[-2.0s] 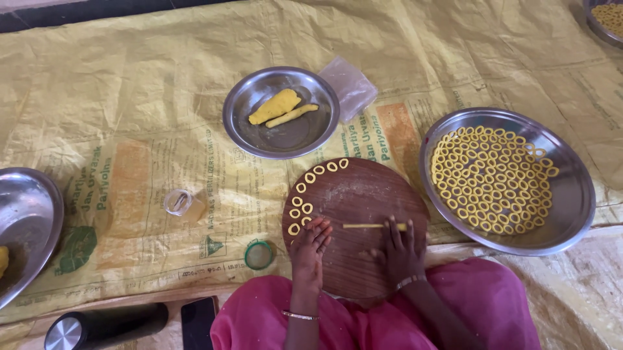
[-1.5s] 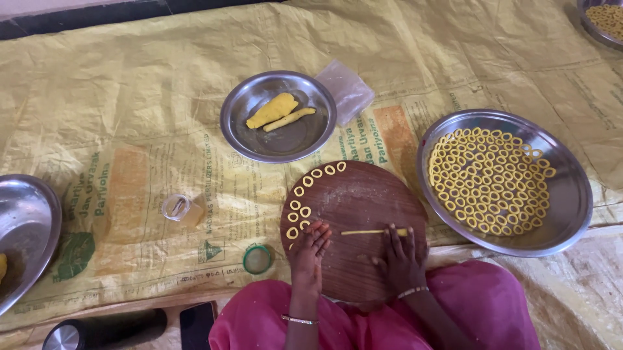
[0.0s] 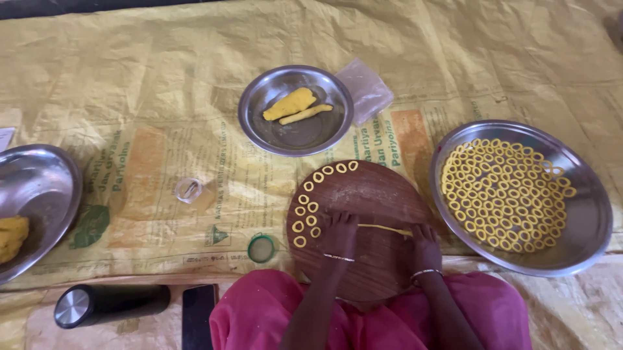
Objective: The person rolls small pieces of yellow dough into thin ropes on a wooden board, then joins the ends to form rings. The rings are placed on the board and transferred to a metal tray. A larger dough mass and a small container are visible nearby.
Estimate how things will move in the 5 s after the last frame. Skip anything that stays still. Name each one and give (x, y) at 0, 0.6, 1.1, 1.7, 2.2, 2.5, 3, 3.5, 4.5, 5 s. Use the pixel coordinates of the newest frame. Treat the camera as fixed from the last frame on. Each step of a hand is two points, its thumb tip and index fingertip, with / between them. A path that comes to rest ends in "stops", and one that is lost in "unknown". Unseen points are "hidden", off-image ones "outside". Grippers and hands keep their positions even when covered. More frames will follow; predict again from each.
yellow dough rope: (386, 228) (360, 228) (365, 225) (366, 221) (367, 220) (365, 220) (366, 219) (366, 218) (354, 216) (354, 216)
yellow dough ring: hidden hidden hidden (354, 240) (353, 242) (352, 242) (352, 241) (347, 239) (338, 235) (342, 232)
left hand: (353, 227)/(355, 218) (333, 239)/(332, 238) (333, 232)/(340, 238) (348, 233)/(348, 234) (348, 238)/(349, 235) (348, 235)/(350, 234) (349, 238)/(350, 237) (346, 241)/(336, 226) (334, 228)/(336, 224) (333, 224)/(337, 224)
right hand: (407, 240)/(410, 227) (352, 253)/(350, 234) (352, 242)/(351, 233) (362, 238)/(358, 231) (359, 241)/(357, 237) (356, 241)/(357, 234) (358, 242)/(356, 233) (354, 242)/(343, 229) (343, 229)/(340, 224) (345, 226)/(343, 220)

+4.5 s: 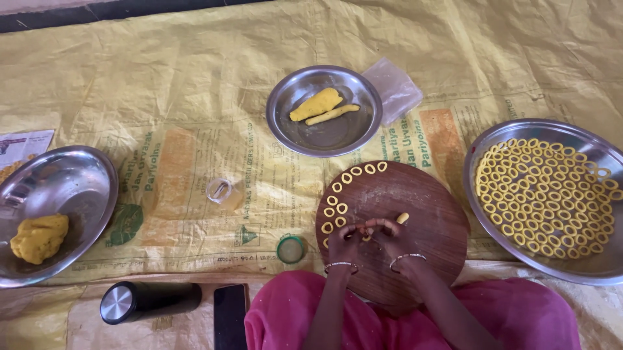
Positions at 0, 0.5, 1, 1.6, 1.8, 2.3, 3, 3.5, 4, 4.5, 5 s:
yellow dough ring: (366, 236) (371, 234) (370, 233) (371, 232) (367, 229) (363, 223) (346, 192) (348, 202) (358, 213) stops
left hand: (362, 230)/(364, 226) (361, 226)/(365, 225) (358, 225)/(364, 223) (364, 229)/(364, 222) (361, 226)/(360, 217) (354, 221)/(353, 213) (325, 208)/(326, 206) (342, 210)/(343, 207) (355, 217)/(356, 214) (353, 217)/(359, 217) (349, 217)/(355, 216)
right hand: (371, 231)/(368, 226) (374, 227)/(372, 221) (374, 226)/(372, 221) (378, 222)/(372, 218) (378, 222)/(372, 223) (368, 219)/(365, 220) (349, 194)/(349, 195) (356, 202)/(355, 200) (364, 210)/(361, 210) stops

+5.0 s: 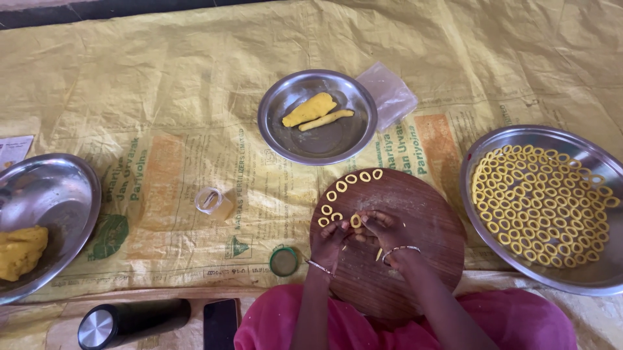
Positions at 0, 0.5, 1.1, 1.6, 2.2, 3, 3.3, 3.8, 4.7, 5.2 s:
yellow dough rope: (380, 253) (380, 253) (380, 253) (380, 253) (380, 253) (390, 242) (395, 245) (402, 254) (385, 259) (379, 261)
yellow dough ring: (356, 221) (354, 217) (352, 213) (349, 199) (339, 202) (341, 209) stops
left hand: (345, 224)/(351, 223) (345, 224)/(349, 219) (342, 220)/(343, 218) (323, 217)/(325, 213) (321, 217)/(326, 214) (352, 232)/(353, 228) (383, 259)/(375, 235) (384, 254)/(379, 246) (358, 260)/(361, 250) (361, 256)/(359, 246)
right hand: (365, 217)/(358, 215) (363, 215)/(359, 213) (358, 213)/(355, 209) (352, 199)/(351, 196) (345, 202)/(347, 198) (407, 236)/(391, 228) (406, 246)/(396, 234) (413, 255)/(408, 243) (398, 269)/(394, 246) (383, 278)/(387, 250)

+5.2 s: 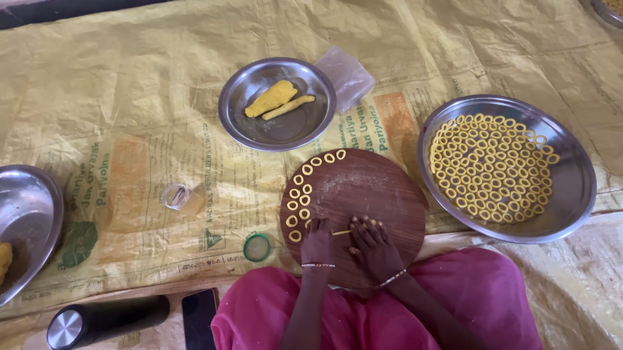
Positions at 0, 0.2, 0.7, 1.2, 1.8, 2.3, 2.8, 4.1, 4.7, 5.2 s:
yellow dough rope: (344, 232) (340, 222) (343, 225) (345, 227) (346, 225) (352, 223) (356, 227) (351, 219) stops
right hand: (351, 250)/(352, 223) (343, 234)/(348, 206) (346, 239)/(354, 208) (348, 242)/(356, 211) (348, 237)/(358, 207) (353, 236)/(359, 208) (366, 234)/(367, 209) (356, 232)/(366, 203) (363, 239)/(375, 209) (371, 230)/(371, 206)

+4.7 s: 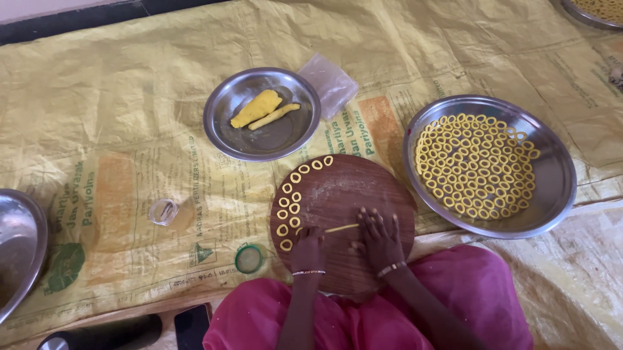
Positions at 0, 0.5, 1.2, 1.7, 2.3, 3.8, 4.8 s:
yellow dough rope: (346, 227) (344, 226) (357, 221) (332, 231) (339, 230) (348, 225) (339, 232)
right hand: (352, 244)/(362, 213) (360, 235)/(357, 211) (374, 224)/(371, 210) (343, 237)/(338, 223) (330, 236)/(330, 230) (338, 235)/(336, 231) (341, 235)/(337, 226)

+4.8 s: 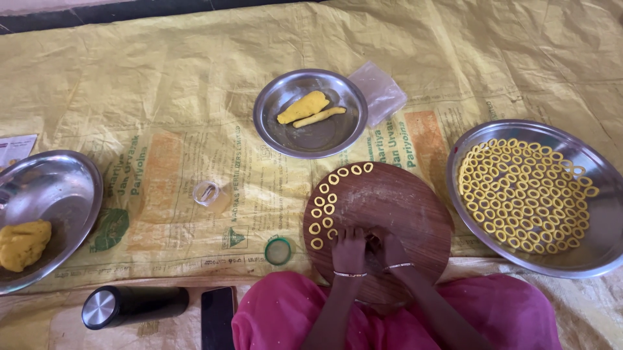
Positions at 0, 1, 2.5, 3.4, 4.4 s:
left hand: (358, 235)/(356, 230) (359, 227)/(359, 223) (363, 220)/(368, 220) (358, 222)/(363, 220) (355, 222)/(359, 215)
right hand: (372, 241)/(369, 231) (370, 230)/(368, 218) (381, 228)/(379, 213) (376, 223)/(373, 207) (375, 219)/(371, 209)

